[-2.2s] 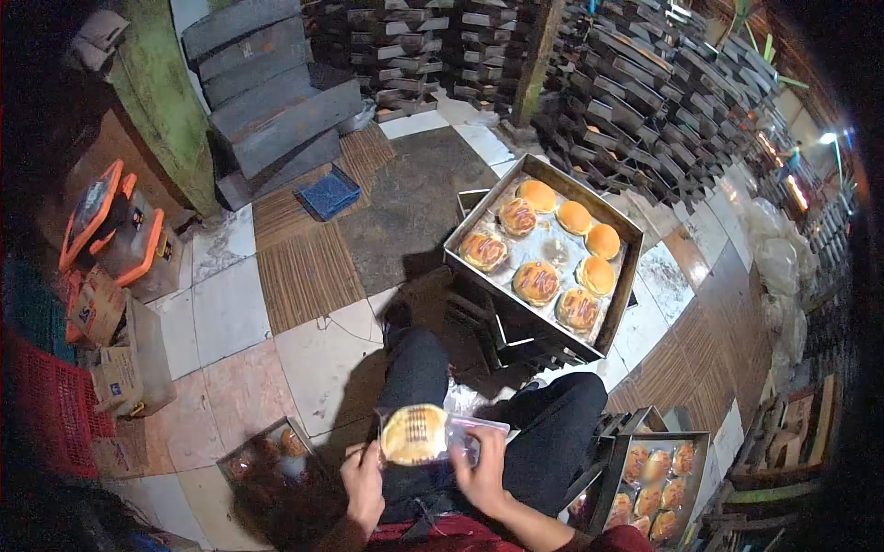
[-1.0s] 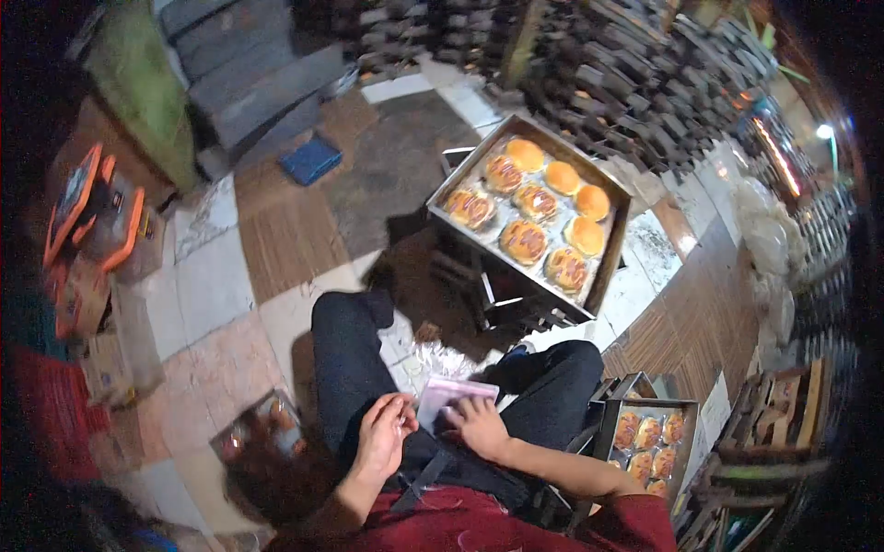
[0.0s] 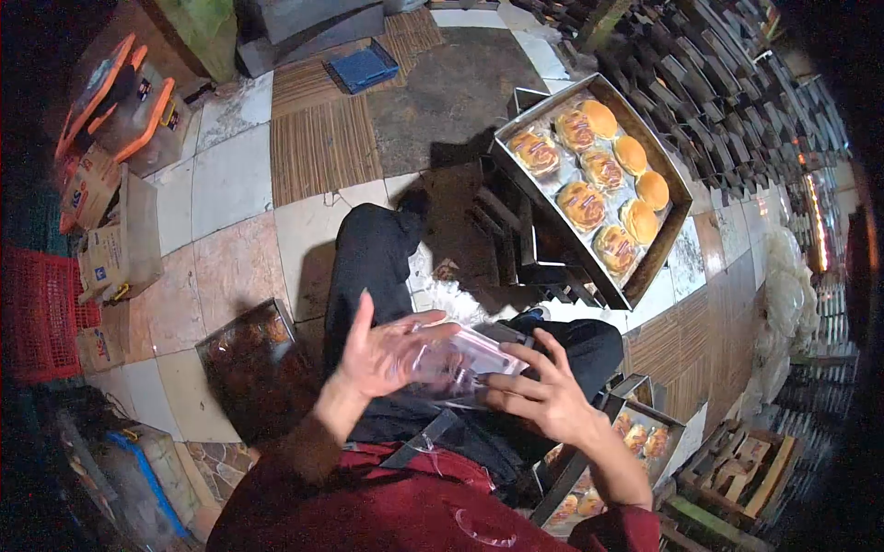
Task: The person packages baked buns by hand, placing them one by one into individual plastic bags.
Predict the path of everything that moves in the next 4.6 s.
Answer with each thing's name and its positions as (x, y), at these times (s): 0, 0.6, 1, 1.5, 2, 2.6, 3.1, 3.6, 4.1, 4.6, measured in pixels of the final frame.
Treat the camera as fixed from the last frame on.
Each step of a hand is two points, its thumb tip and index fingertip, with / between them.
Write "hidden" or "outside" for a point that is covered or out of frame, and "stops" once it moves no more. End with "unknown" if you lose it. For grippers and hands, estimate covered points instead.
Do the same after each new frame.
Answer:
golden bun: (639, 219) (637, 217) (639, 216) (500, 294) (535, 311) (553, 335) (531, 365) (453, 374) (603, 360) (471, 284)
clear printed plastic bag: (449, 366) (501, 231) (506, 220) (499, 370) (462, 345) (462, 355) (484, 378) (456, 341) (600, 352) (475, 299)
left hand: (360, 291)/(444, 318) (416, 253)/(434, 290) (415, 248)/(455, 274) (403, 338)/(423, 372) (412, 340)/(419, 350) (398, 330)/(405, 335) (436, 372)/(434, 359) (421, 350)/(413, 264) (515, 410)/(501, 313) (422, 255)/(483, 263)
right hand: (513, 402)/(501, 393) (658, 204)/(665, 207) (640, 208)/(652, 206) (583, 281)/(532, 286) (556, 332)/(550, 329) (609, 336)/(592, 299) (536, 405)/(555, 343) (422, 467)/(451, 384) (596, 428)/(559, 334) (451, 400)/(440, 378)

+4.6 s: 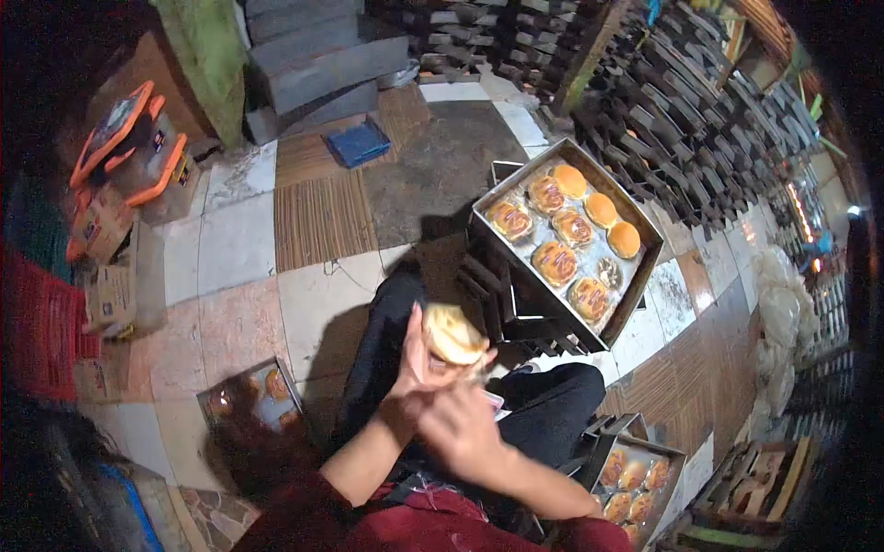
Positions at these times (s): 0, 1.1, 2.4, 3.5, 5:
golden bun: (454, 334) (508, 352) (394, 378) (616, 268) (616, 268)
clear printed plastic bag: (454, 341) (508, 352) (394, 378) (616, 268) (616, 268)
left hand: (411, 310)/(463, 316) outside/(557, 514) (367, 388)/(371, 393) (414, 390)/(424, 384) (429, 220)/(450, 237)
right hand: (437, 423)/(426, 402) (544, 377)/(551, 313) (454, 396)/(458, 394) (469, 423)/(475, 407) (576, 169)/(587, 173)

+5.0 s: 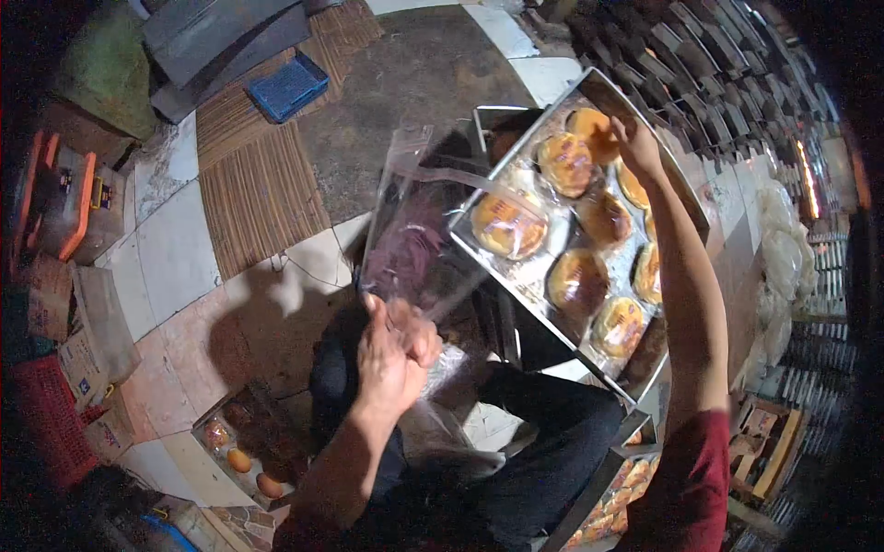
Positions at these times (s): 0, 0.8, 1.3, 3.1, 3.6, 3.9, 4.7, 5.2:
golden bun: (593, 134) (622, 268) (562, 430) (553, 419) (413, 450) (414, 464) (410, 456) (598, 132)
clear printed plastic bag: (428, 228) (499, 298) (495, 326) (548, 382) (415, 422) (418, 442) (410, 450) (598, 132)
left hand: (368, 296)/(410, 327) (459, 326)/(466, 360) outside/(378, 512) outside (368, 508)/(361, 497) outside/(381, 549) outside outside
right hand: (611, 120)/(622, 124) (688, 305)/(673, 261) outside/(597, 509) outside/(576, 550) (428, 484)/(419, 483) outside outside (615, 399)/(636, 383)

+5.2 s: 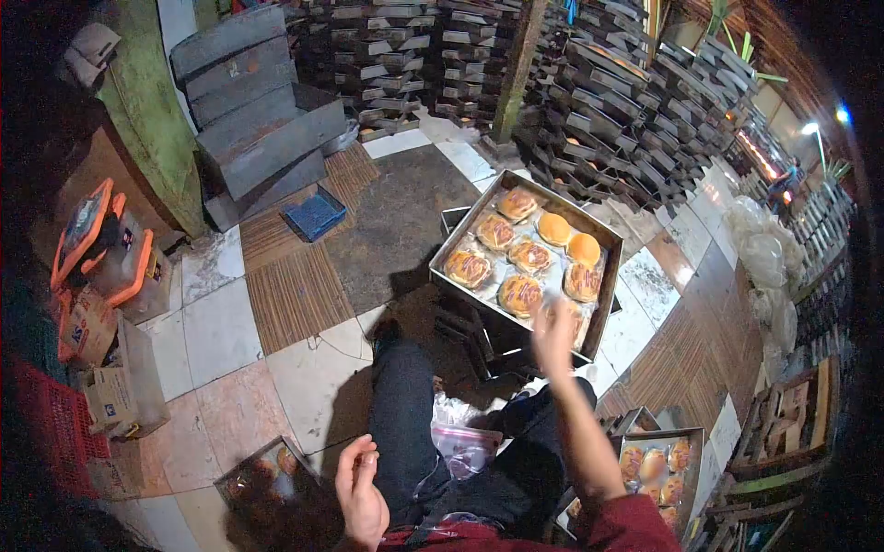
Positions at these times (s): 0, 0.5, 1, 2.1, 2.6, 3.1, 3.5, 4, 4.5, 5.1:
golden bun: (554, 228) (554, 228) (554, 228) (548, 226) (518, 367) (531, 390) (442, 379) (409, 356) (530, 385) (409, 467)
clear printed plastic bag: hidden (456, 449) (440, 411) (455, 361) (481, 383) (526, 382) (446, 380) (422, 359) (528, 382) (410, 453)
left hand: (369, 457)/(366, 439) (414, 443)/(419, 435) (361, 388)/(414, 395) (406, 318)/(421, 322) (462, 354)/(458, 347) (464, 427)/(455, 382) (388, 374)/(443, 367) (335, 369)/(394, 334) (525, 503)/(530, 465) (357, 437)/(359, 439)
right hand: (532, 312)/(546, 305) (454, 467)/(463, 447) (497, 444)/(483, 437) (546, 228)/(561, 214) (531, 351)/(537, 331) (521, 464)/(512, 392) (452, 449)/(445, 432) (456, 457)/(469, 449) (503, 436)/(524, 352) (404, 429)/(407, 433)

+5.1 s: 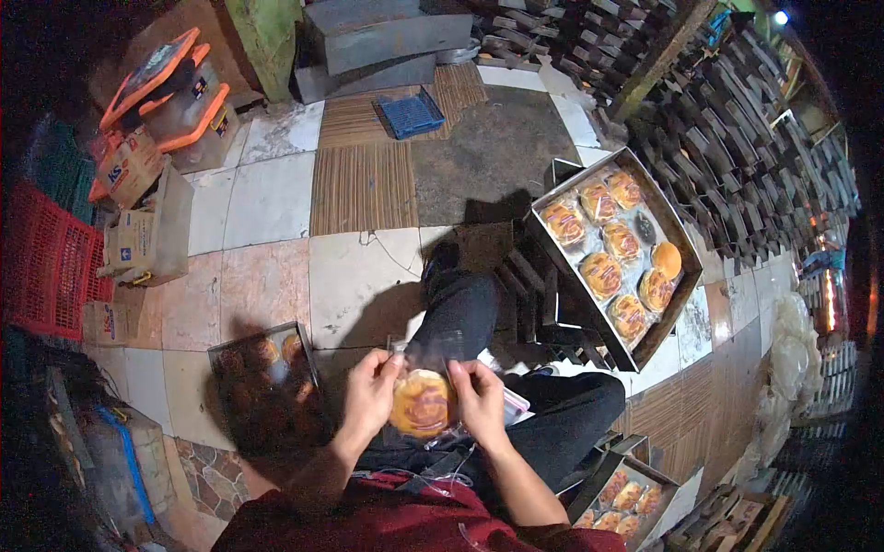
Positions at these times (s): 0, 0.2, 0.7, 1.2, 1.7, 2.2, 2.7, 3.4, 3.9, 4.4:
golden bun: (423, 403) (429, 406) (437, 342) (569, 273) (645, 221) stops
golden bun: (666, 259) (666, 259) (666, 259) (666, 259) (666, 259) (666, 259) (666, 259) (665, 256) (609, 332) (566, 424)
clear printed plastic bag: (425, 386) (432, 398) (440, 343) (569, 273) (645, 221) stops
clear printed plastic bag: hidden hidden hidden hidden hidden (522, 401) (563, 309) (544, 279) (549, 319) (511, 361)
left hand: (401, 360)/(399, 361) (415, 386)/(409, 388) (419, 342)/(418, 342) (390, 370)/(398, 349) (429, 371)/(440, 365) (455, 359)/(501, 391) (521, 328)/(527, 333) (509, 272)/(530, 298) (546, 309)/(536, 318) (479, 321)/(468, 329)
right hand: (455, 368)/(454, 373) (481, 395)/(481, 396) (511, 360)/(498, 381) (628, 285)/(656, 277) (469, 423)/(465, 403) (536, 388)/(530, 376) (630, 360)/(623, 345) (666, 253)/(675, 267) (616, 338)/(625, 320) (573, 426)/(586, 396)

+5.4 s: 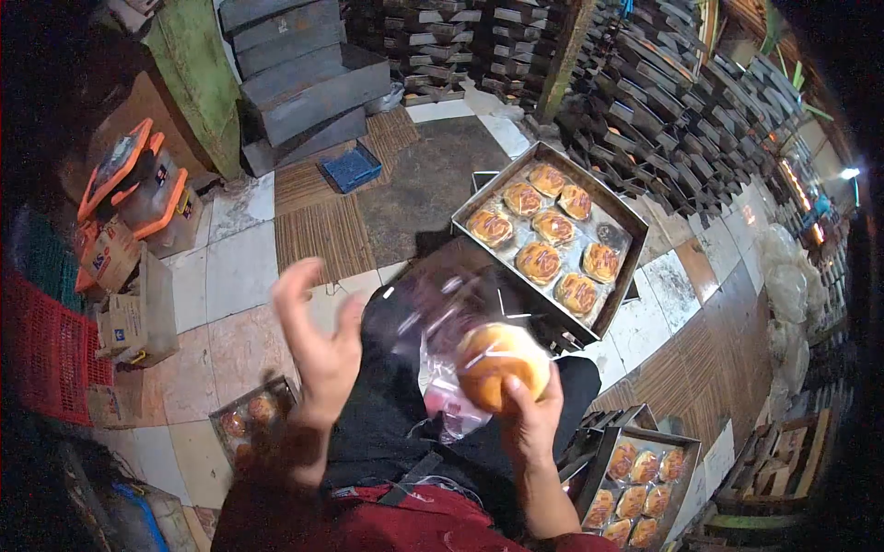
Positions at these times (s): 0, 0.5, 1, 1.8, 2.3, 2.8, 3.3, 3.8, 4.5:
golden bun: (501, 367) (425, 363) (457, 352) (431, 322) (386, 304) (440, 340) (392, 407) (415, 448) (422, 345)
clear printed plastic bag: (453, 317) (417, 321) (455, 336) (428, 325) (396, 327) (438, 352) (388, 392) (412, 435) (423, 341)
left hand: (365, 318)/(329, 296) (366, 310)/(409, 265) (427, 388)/(443, 316) (390, 312)/(443, 316) (339, 280)/(384, 258) (420, 359)/(462, 352) (353, 375)/(349, 374) (398, 422)/(387, 418) (346, 360)/(361, 362)
right hand: (505, 383)/(523, 354) (445, 426)/(452, 360) (477, 487)/(539, 360) (433, 370)/(430, 359) (433, 398)/(440, 386) (445, 396)/(482, 318) (424, 376)/(422, 380) (434, 417)/(437, 414) (422, 361)/(442, 314)

